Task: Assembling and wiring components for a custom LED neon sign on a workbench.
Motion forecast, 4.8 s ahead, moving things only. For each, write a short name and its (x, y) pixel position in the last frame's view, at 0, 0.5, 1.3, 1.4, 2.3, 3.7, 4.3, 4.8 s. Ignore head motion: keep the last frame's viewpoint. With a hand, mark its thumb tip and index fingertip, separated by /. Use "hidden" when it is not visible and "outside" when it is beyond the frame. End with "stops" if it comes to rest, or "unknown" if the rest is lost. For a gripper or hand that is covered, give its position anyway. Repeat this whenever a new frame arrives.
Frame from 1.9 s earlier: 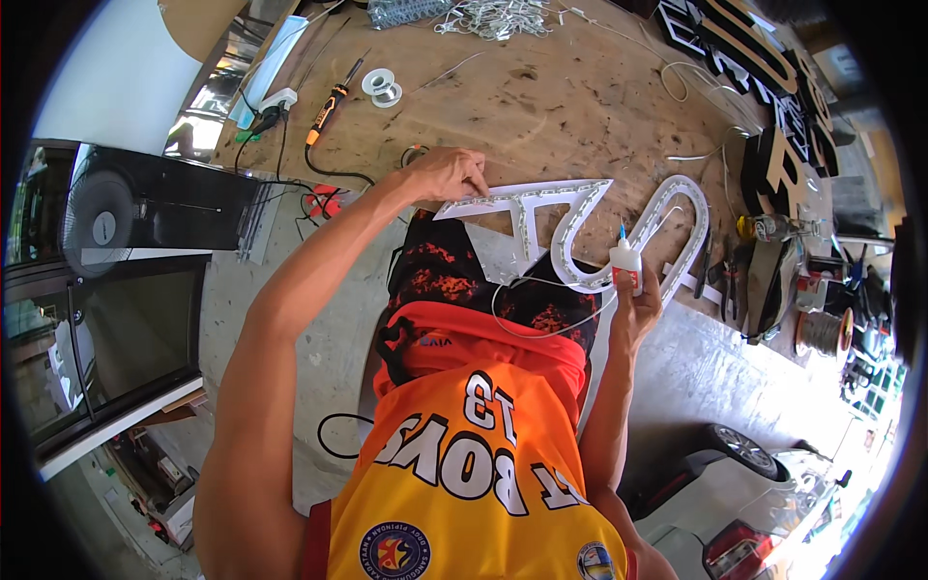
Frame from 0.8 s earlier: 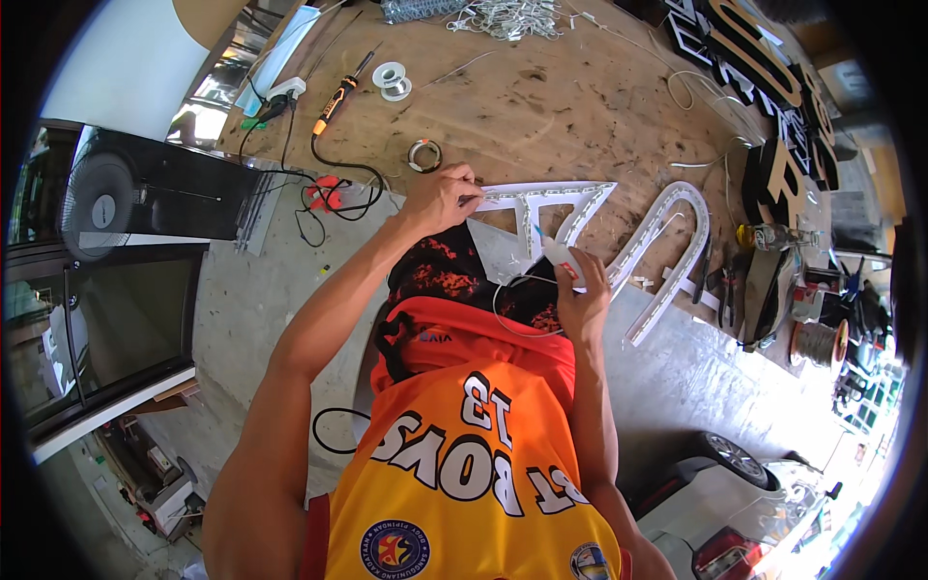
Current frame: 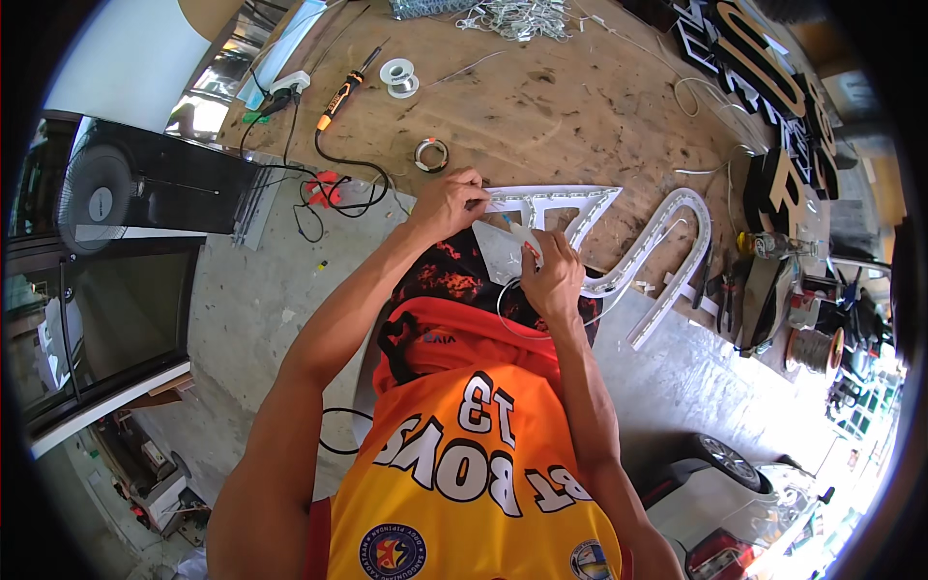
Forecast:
white TS-shaped LED backing panel: (580, 229) (584, 222) (583, 220) (587, 219) (586, 286) (629, 253) (601, 243) (573, 254)
small white glue bottle: (529, 244) (587, 253) (533, 235) (537, 235) (613, 139) hidden (607, 145) (607, 145)
left hand: (483, 205)/(485, 199) (483, 207)/(486, 198) (479, 207)/(483, 197) (482, 206)/(486, 197) (490, 204)/(484, 198) (446, 165)/(437, 135) (414, 175)/(406, 147) (388, 192)/(437, 173)
right hand: (529, 249)/(535, 234) (586, 257)/(593, 240) (541, 243)/(544, 224) (547, 245)/(551, 225) (608, 152)/(623, 142) (736, 298)/(715, 289) (724, 274)/(707, 267) (723, 282)/(710, 270)

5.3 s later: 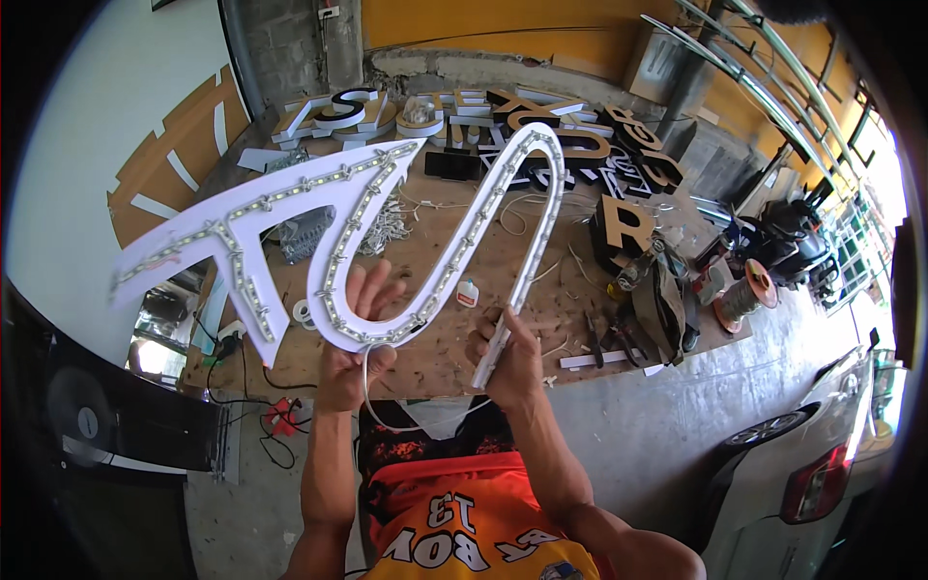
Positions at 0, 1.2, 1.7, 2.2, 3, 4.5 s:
white TS-shaped LED backing panel: (370, 333) (90, 354) (107, 310) (130, 265) (173, 164) (467, 141)
small white glue bottle: (467, 293) (493, 250) (542, 215) stops
tan and black TS-shaped letter shell: (576, 141) (576, 141) (576, 141) (552, 143) (533, 134) (481, 261)
left hand: (397, 365)/(356, 267) (45, 329)/(51, 309) unknown
right hand: (513, 306)/(493, 314) (487, 253)/(498, 251) (569, 205)/(570, 197) (536, 148)/(531, 132) (530, 131)/(527, 127) (432, 260)/(402, 268)

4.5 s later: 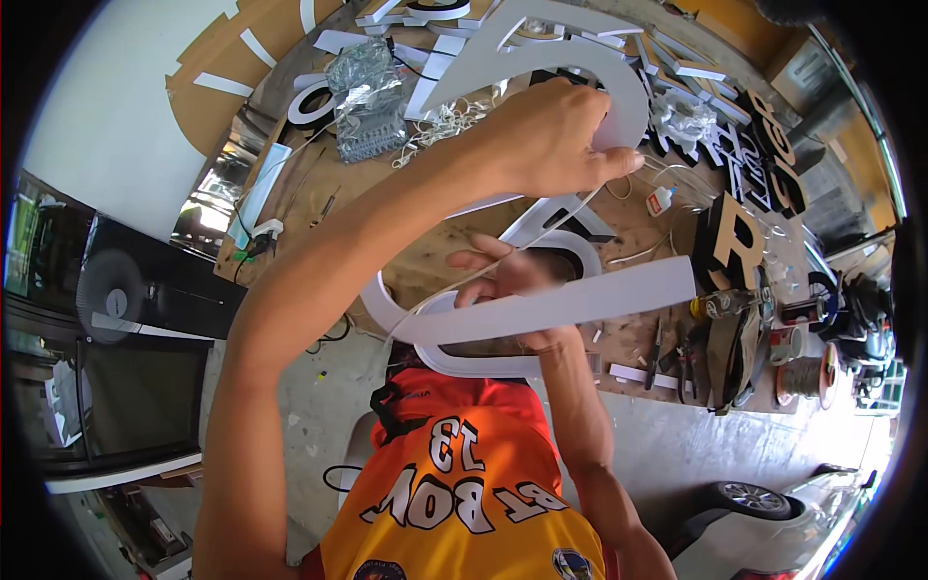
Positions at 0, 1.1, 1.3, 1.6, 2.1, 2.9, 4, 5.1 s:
white TS-shaped LED backing panel: (616, 123) (575, 252) (583, 261) (584, 264) (585, 261) (593, 262) (584, 279) (578, 289)
tan and black TS-shaped letter shell: (580, 261) (586, 289) stops
left hand: (624, 165)/(575, 140) (571, 283)/(555, 260) (573, 292)/(563, 268) (575, 290)/(567, 265) (576, 293)/(571, 265) (574, 297)/(574, 269) (561, 315)/(555, 295) (536, 260)/(527, 227)
right hand: (523, 264)/(482, 255) (694, 241)/(696, 225) (686, 279)/(689, 262) (675, 317)/(679, 302) (671, 325)/(676, 312) (637, 316)/(650, 298) (589, 237)/(603, 224) (612, 254)/(623, 240)

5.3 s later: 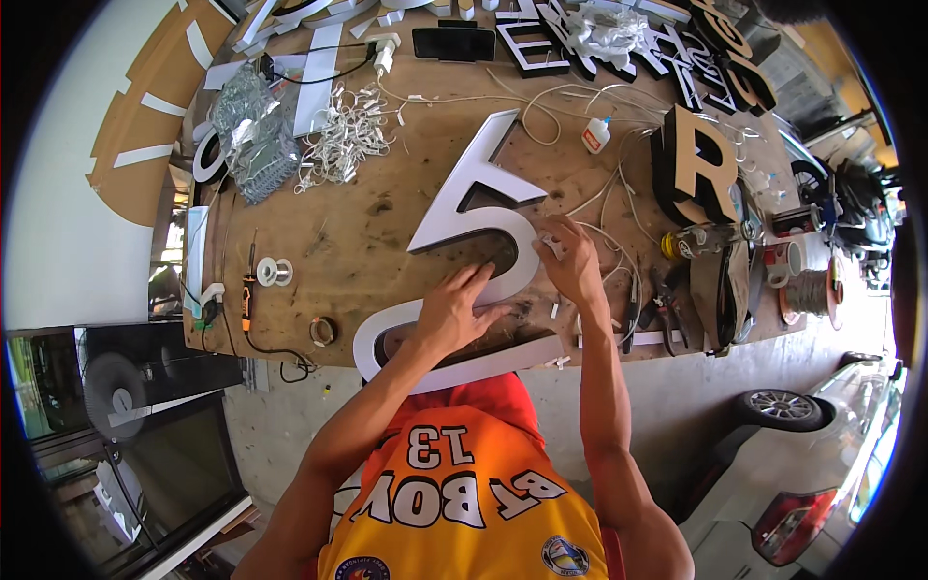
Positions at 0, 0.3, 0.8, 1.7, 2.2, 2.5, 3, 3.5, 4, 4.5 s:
left hand: (501, 300)/(492, 267) (500, 304)/(494, 271) (523, 297)/(520, 246) (523, 298)/(531, 228) (520, 296)/(530, 225) (520, 297)/(525, 221) (521, 296)/(521, 215) (522, 291)/(520, 217) (343, 325)/(335, 299) (402, 366)/(370, 328)
right hand: (543, 243)/(544, 219) (551, 253)/(546, 235) (558, 249)/(555, 240) (552, 245)/(554, 241) (542, 229)/(551, 238) (538, 231)/(549, 236) (554, 268)/(564, 242) (531, 366)/(531, 337) (560, 358)/(562, 335) (633, 304)/(643, 291)

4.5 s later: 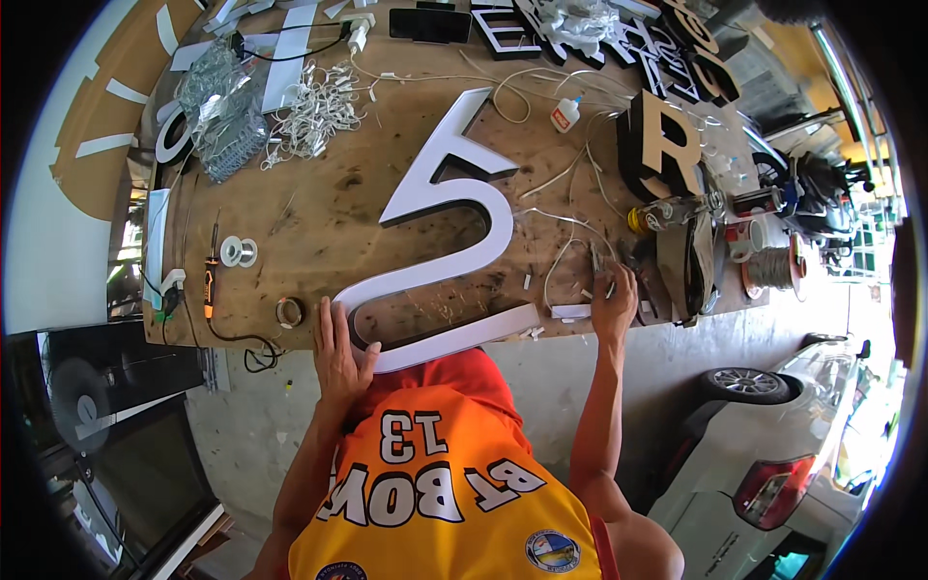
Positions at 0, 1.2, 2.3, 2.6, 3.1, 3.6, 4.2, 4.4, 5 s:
tan and black TS-shaped letter shell: (471, 212) (399, 205) (377, 257) stops
white power supply wire: hidden hidden hidden hidden hidden (293, 440) (247, 443) (291, 400) (388, 285)
left hand: (374, 344)/(340, 304) (341, 324)/(357, 280) (366, 334)/(377, 338) (219, 314)/(224, 311) (324, 367)/(307, 353) (294, 440)/(291, 443) (224, 463)/(250, 405) (245, 406)/(311, 347) (385, 318)/(388, 309)
right hand: (604, 276)/(612, 263) (580, 240)/(572, 238) (588, 200)/(589, 201) (626, 177)/(629, 168) (353, 328)/(356, 332) (336, 353)/(338, 360) (347, 304)/(340, 304) (371, 296)/(360, 292) (422, 278)/(408, 275)

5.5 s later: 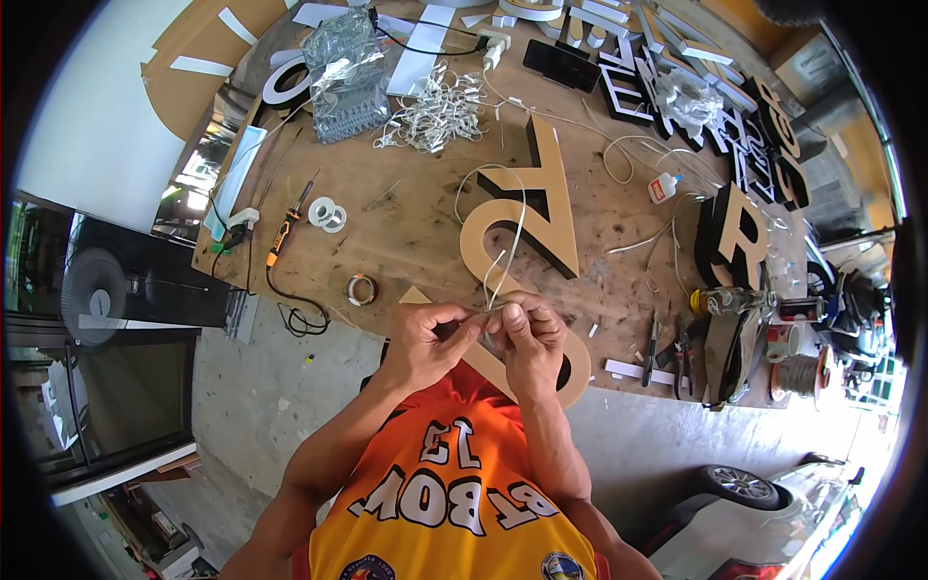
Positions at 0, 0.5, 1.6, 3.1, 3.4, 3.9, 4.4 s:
white power supply wire: (490, 283) (487, 309) (486, 327) (479, 317) (479, 317) (480, 315) (486, 333)
left hand: (476, 319)/(479, 318) (487, 312)/(491, 298) (466, 310)/(456, 300) (475, 313)/(476, 296) (474, 319)/(476, 299) (472, 319)/(479, 304) (462, 355)/(469, 322)
right hand: (517, 305)/(500, 298) (490, 314)/(481, 326) (505, 302)/(493, 303) (469, 326)/(470, 329) (469, 326)/(473, 330) (469, 324)/(472, 326) (486, 305)/(484, 318)

